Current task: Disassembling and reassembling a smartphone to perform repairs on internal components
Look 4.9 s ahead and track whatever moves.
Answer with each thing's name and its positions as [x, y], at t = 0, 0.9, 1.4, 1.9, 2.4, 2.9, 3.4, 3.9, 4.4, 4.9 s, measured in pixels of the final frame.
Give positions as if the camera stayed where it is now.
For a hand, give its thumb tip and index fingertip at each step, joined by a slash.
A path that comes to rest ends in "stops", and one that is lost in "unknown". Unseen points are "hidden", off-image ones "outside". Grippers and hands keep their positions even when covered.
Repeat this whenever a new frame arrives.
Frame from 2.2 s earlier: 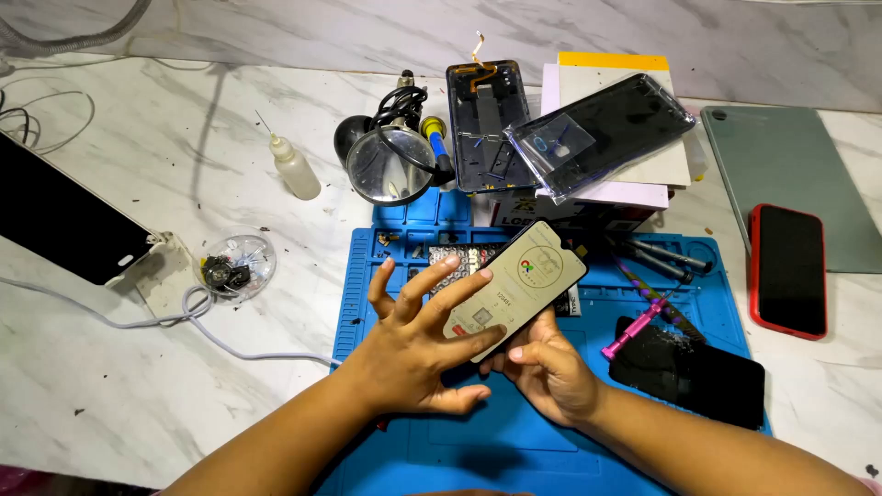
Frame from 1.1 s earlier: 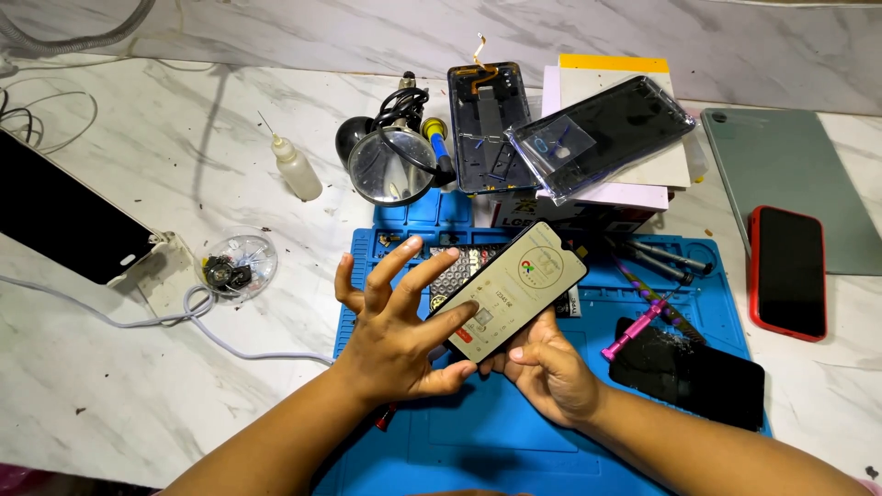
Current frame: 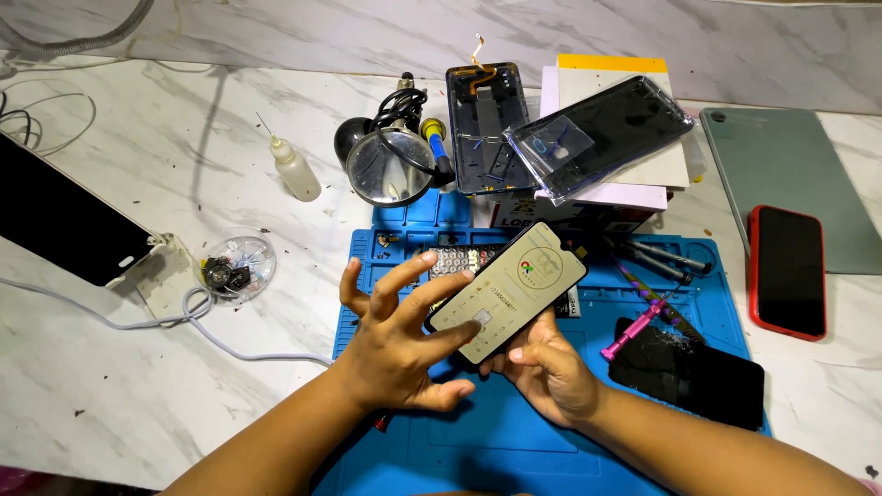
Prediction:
left hand: [476, 396]/[476, 331] [485, 406]/[493, 342] [490, 405]/[499, 341] [494, 394]/[507, 330] [494, 391]/[507, 321] [481, 386]/[479, 330] [482, 415]/[475, 361] [482, 411]/[472, 359] stops

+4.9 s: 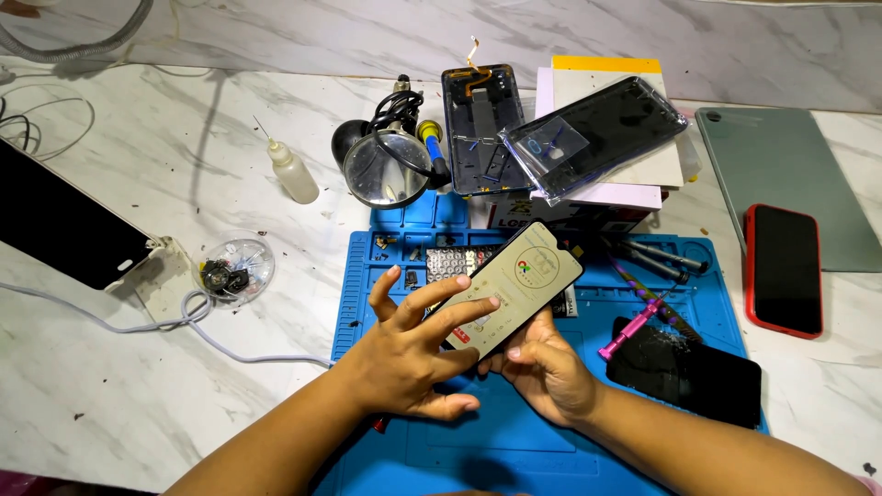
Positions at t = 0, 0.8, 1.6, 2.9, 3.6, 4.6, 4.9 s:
smartphone with exposed battery: [506, 291] [505, 293] [508, 293] [507, 293] [510, 291] [555, 273] [555, 275]
left hand: [481, 407]/[470, 360] [481, 413]/[464, 367] [448, 339]/[464, 302] [472, 360]/[471, 291] [459, 318]/[457, 259] [479, 319]/[463, 305] [477, 317]/[464, 306]
right hand: [510, 355]/[507, 279] [509, 356]/[505, 285] [511, 354]/[510, 290] [510, 353]/[508, 292] [514, 353]/[513, 287] [542, 342]/[559, 270] [539, 344]/[557, 272]

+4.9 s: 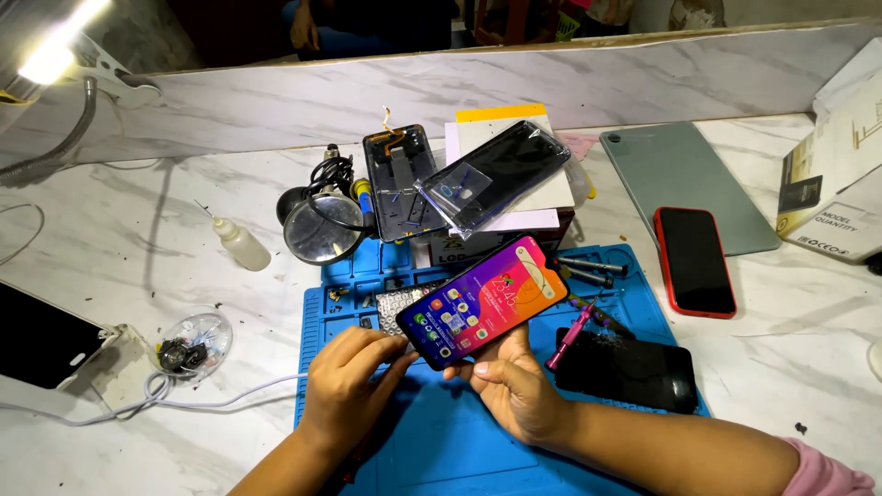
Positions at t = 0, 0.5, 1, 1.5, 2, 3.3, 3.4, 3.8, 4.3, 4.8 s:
smartphone with exposed battery: [482, 302] [482, 305] [481, 307] [482, 308] [476, 307] [414, 330] [415, 335] [417, 344] [405, 352] [409, 351]
left hand: [416, 352]/[401, 345] [418, 353]/[403, 347] [414, 353]/[402, 354] [418, 358]/[401, 360] [391, 341]/[377, 312] [432, 384]/[396, 303] [429, 382]/[399, 307] [423, 384]/[404, 313] [417, 410]/[413, 315] [420, 404]/[414, 313]
right hand: [477, 368]/[486, 299] [477, 371]/[484, 305] [476, 374]/[487, 301] [493, 334]/[492, 305] [488, 330]/[487, 307] [436, 387]/[419, 336] [435, 386]/[420, 335] [422, 407]/[420, 333] [419, 426]/[419, 342] [443, 409]/[442, 319]

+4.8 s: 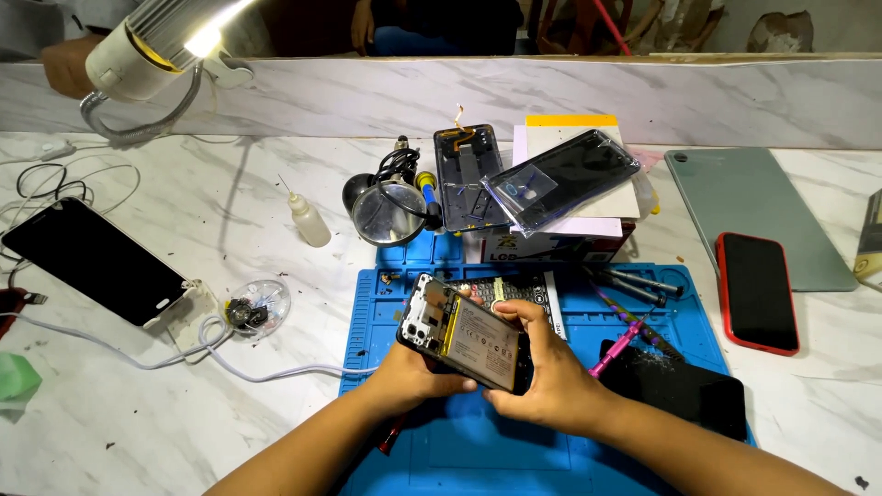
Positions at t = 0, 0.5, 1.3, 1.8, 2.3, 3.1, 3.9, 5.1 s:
smartphone with exposed battery: [464, 335] [473, 333] [579, 323] [619, 325] [533, 412] [521, 434] [515, 437] [502, 439]
black patterned bubble-wrap sleeve: [507, 293] [507, 293] [496, 326] [531, 390] [513, 451] [472, 494] stops
dark phone back housing with orange flex cable: [469, 178] [469, 178] [469, 178] [469, 178] [469, 178] [469, 178] [465, 178] [512, 343]
left hand: [473, 385]/[472, 300] [475, 384]/[473, 319] [467, 359]/[466, 285] [491, 391]/[507, 389] outside [490, 480]/[518, 398] [483, 494]/[524, 397] outside/[486, 464]
right hand: [490, 395]/[499, 309] [504, 389]/[511, 307] [600, 386]/[618, 305] [638, 389]/[675, 314] [574, 461]/[566, 392] [543, 469]/[526, 401] [461, 220]/[455, 222] [574, 417]/[564, 407]

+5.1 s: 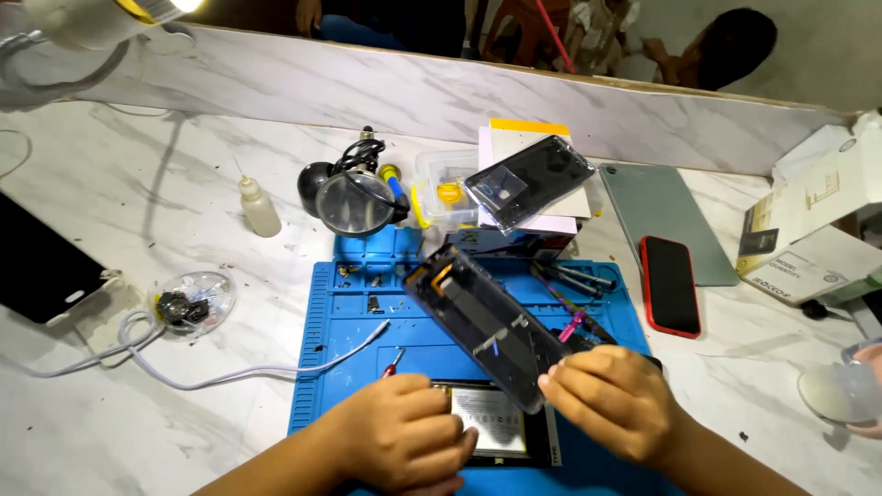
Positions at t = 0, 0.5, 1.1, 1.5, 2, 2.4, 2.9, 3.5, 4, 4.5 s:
dark phone back housing with orange flex cable: [489, 328] [479, 337] [466, 342] stops
white charging cable: [127, 350] [127, 350] [126, 341] [54, 380] [108, 369] [109, 369] outside outside outside outside
black-screen phone with pale frame: [34, 262] [34, 262] [34, 262] [34, 262] outside outside [74, 325] [27, 340] [40, 354] [79, 369]
left hand: [468, 478]/[471, 442] [439, 353]/[431, 353] [338, 348]/[337, 348] [310, 331]/[302, 334] [49, 216]/outside outside outside/[37, 281] outside [8, 348]/outside [159, 338]/outside
right hand: [554, 391]/[545, 383] [528, 358]/[526, 360] [540, 354]/[529, 332] [317, 311]/[300, 293] [265, 351]/[257, 336] [258, 344]/[268, 332] [169, 402]/[167, 386] [181, 403]/[186, 397] [200, 412]/[202, 420] [243, 393]/[208, 354]

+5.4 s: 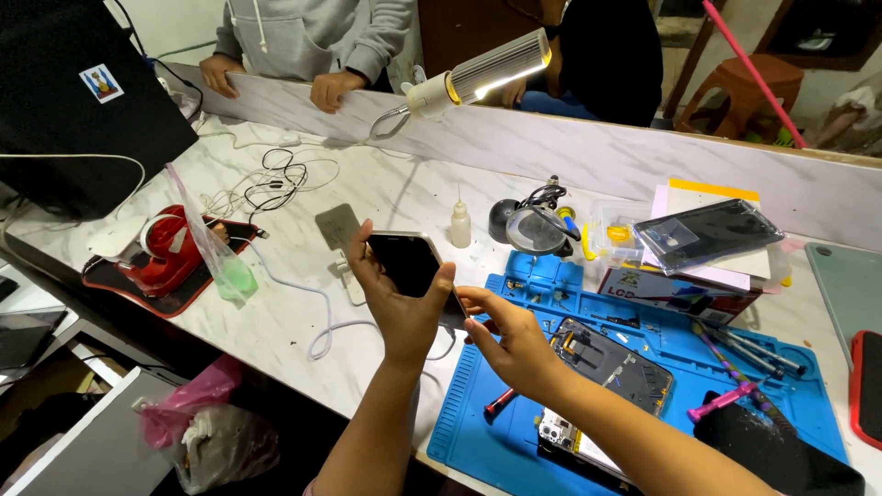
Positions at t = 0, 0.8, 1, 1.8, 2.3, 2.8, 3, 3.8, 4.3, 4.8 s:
black-screen phone with pale frame: [413, 273] [455, 272] [456, 273] [471, 277] [476, 281] [476, 283] [480, 283] [470, 287] stops
left hand: [454, 263]/[368, 226] [492, 274]/[420, 216] [492, 273]/[422, 215] [495, 282]/[437, 217] [433, 272]/[435, 223] [447, 284]/[437, 232] [451, 286]/[441, 234] [440, 287]/[426, 237] stops
right hand: [467, 321]/[448, 289] [468, 349]/[472, 271] [471, 350]/[475, 271] [483, 339]/[487, 279] [498, 290]/[473, 272] [499, 289]/[476, 260] [473, 310]/[479, 280] [491, 311]/[477, 262] stops

